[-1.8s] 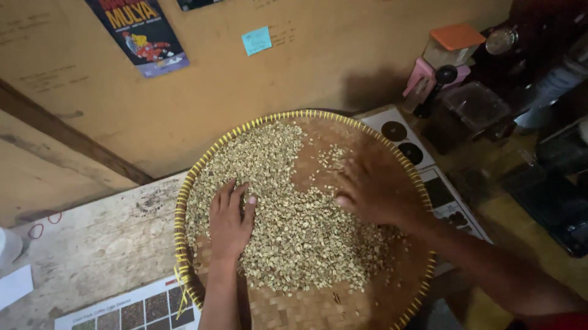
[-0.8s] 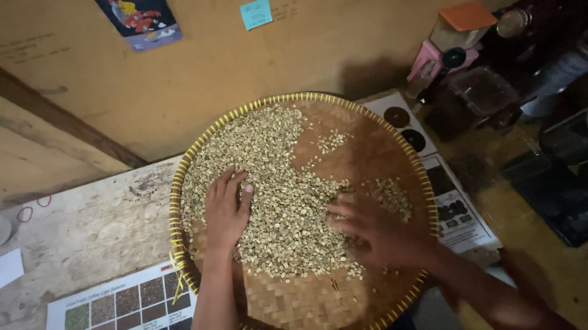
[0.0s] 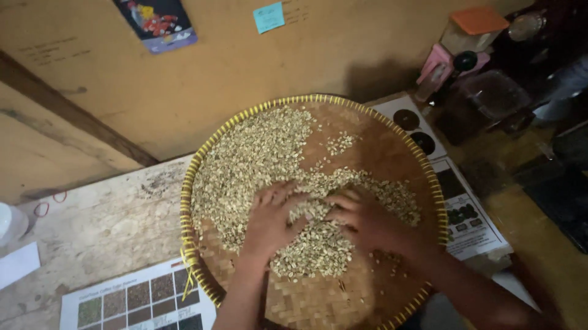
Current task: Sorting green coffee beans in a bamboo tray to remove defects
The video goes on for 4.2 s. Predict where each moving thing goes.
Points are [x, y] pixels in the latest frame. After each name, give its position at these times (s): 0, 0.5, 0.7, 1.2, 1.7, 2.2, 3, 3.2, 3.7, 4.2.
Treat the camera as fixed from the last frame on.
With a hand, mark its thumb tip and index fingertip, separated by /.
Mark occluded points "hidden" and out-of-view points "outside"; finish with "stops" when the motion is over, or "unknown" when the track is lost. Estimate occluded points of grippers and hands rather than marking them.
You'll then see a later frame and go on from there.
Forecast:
left hand: [311, 213]/[309, 194] [283, 199]/[280, 183] [264, 190]/[258, 175] [287, 201]/[284, 183] [281, 192]/[276, 179] [280, 191]/[275, 178] [278, 190]/[274, 177] [277, 190]/[274, 177] [278, 191]/[274, 179] [305, 200]/[300, 186]
right hand: [336, 227]/[324, 217] [380, 255]/[367, 244] [359, 255]/[351, 250] [342, 229]/[336, 229] [341, 189]/[342, 186] [341, 187]/[339, 184] [356, 174]/[350, 184] [355, 174]/[349, 184] [323, 185]/[320, 178] [323, 197]/[317, 195]

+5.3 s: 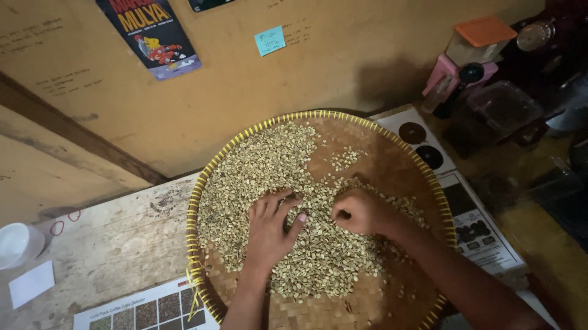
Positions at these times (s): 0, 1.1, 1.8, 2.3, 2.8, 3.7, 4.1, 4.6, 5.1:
pile of green coffee beans: [294, 210] [295, 210] [300, 213] [300, 213] [296, 215] [297, 198] [304, 199] [299, 193] [294, 208]
left hand: [306, 215]/[302, 202] [306, 214]/[302, 202] [302, 214]/[301, 197] [299, 219]/[296, 196] [281, 208]/[278, 196] [240, 199]/[239, 187] [222, 200]/[226, 188] [229, 199]/[228, 190] [248, 199]/[248, 191]
right hand: [337, 216]/[340, 218] [324, 218]/[322, 216] [358, 210]/[367, 218] [525, 149]/[515, 150] [364, 269]/[354, 252] [291, 249]/[275, 233] [256, 309]/[250, 284] [268, 227]/[258, 202] [321, 184]/[322, 163]

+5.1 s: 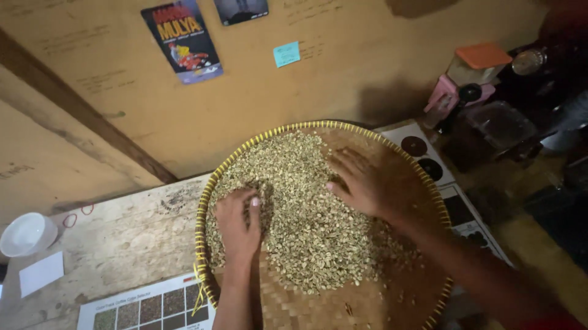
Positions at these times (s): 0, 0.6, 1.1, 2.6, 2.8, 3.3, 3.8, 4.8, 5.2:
left hand: [256, 198]/[256, 191] [356, 253]/[357, 224] [290, 224]/[296, 205] [285, 208]/[284, 196] [286, 208]/[285, 196] [287, 208]/[285, 196] [286, 208]/[284, 197] [319, 224]/[317, 203] [297, 212]/[298, 201]
right hand: [326, 188]/[328, 169] [343, 186]/[332, 182] [389, 226]/[384, 204] [342, 258]/[329, 234] [356, 261]/[353, 253] [352, 247]/[347, 248] [339, 223]/[340, 219] [337, 210]/[337, 206] [333, 218]/[333, 216]

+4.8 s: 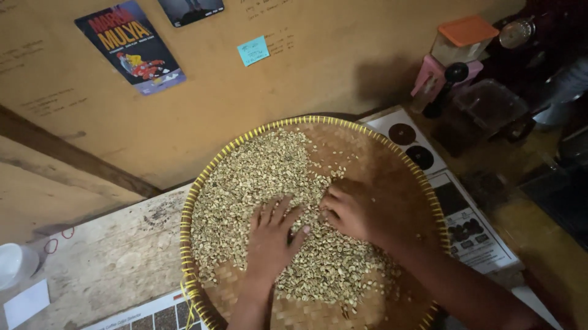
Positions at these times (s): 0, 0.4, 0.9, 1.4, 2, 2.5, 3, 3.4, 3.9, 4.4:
left hand: [307, 228]/[304, 206] [284, 217]/[284, 206] [282, 216]/[285, 203] [283, 215]/[284, 202] [278, 213]/[277, 200] [278, 214]/[276, 201] [277, 215]/[276, 200] [276, 214]/[277, 200] [274, 216]/[273, 202] [268, 215]/[267, 202]
right hand: [324, 210]/[325, 207] [321, 220]/[321, 217] [324, 205]/[319, 202] [319, 200]/[321, 205] [330, 195]/[325, 205] [323, 213]/[319, 217] [327, 203]/[326, 210] [339, 204]/[347, 221] [498, 143]/[508, 162] [364, 275]/[350, 247]

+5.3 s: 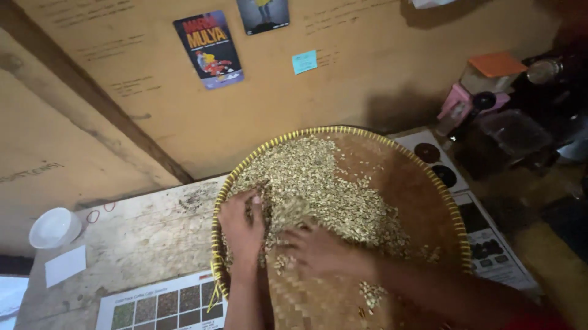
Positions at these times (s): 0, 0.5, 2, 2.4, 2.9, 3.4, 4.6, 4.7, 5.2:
left hand: [257, 200]/[256, 193] [257, 201]/[256, 192] [342, 234]/[340, 212] [293, 222]/[299, 207] [349, 241]/[347, 222] [343, 235]/[341, 221] [342, 235]/[340, 220] [341, 235]/[341, 219] [281, 205]/[275, 189]
right hand: [289, 270]/[271, 252] [299, 319]/[279, 293] [341, 211]/[339, 207] [349, 208]/[350, 197] [355, 253]/[354, 256] [356, 260]/[354, 261] [391, 236]/[381, 235] [389, 236]/[381, 241] [365, 265]/[373, 275]

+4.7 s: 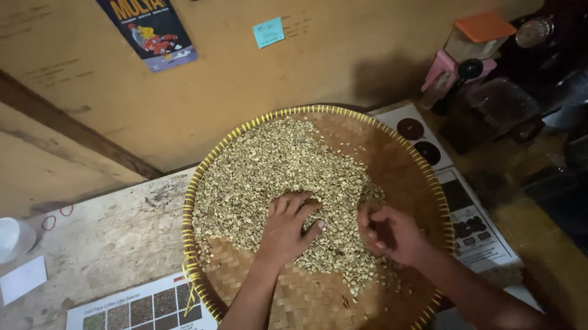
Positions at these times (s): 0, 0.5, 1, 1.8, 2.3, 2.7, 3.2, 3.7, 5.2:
pile of green coffee beans: [288, 194] [289, 197] [290, 197] [294, 198] [294, 197] [289, 202] [297, 204] stops
left hand: [323, 223]/[321, 207] [257, 196]/[250, 178] [264, 198]/[258, 183] [240, 194]/[227, 181] [302, 219]/[307, 201] [264, 198]/[248, 183] [284, 213]/[286, 197] [260, 203]/[261, 199] [252, 192]/[245, 184]
right hand: [373, 220]/[364, 225] [348, 253]/[357, 261] [321, 256]/[323, 259] [331, 237]/[329, 231] [332, 240]/[330, 234] [369, 225]/[365, 222] [512, 156]/[514, 155] [329, 317]/[305, 307] unknown

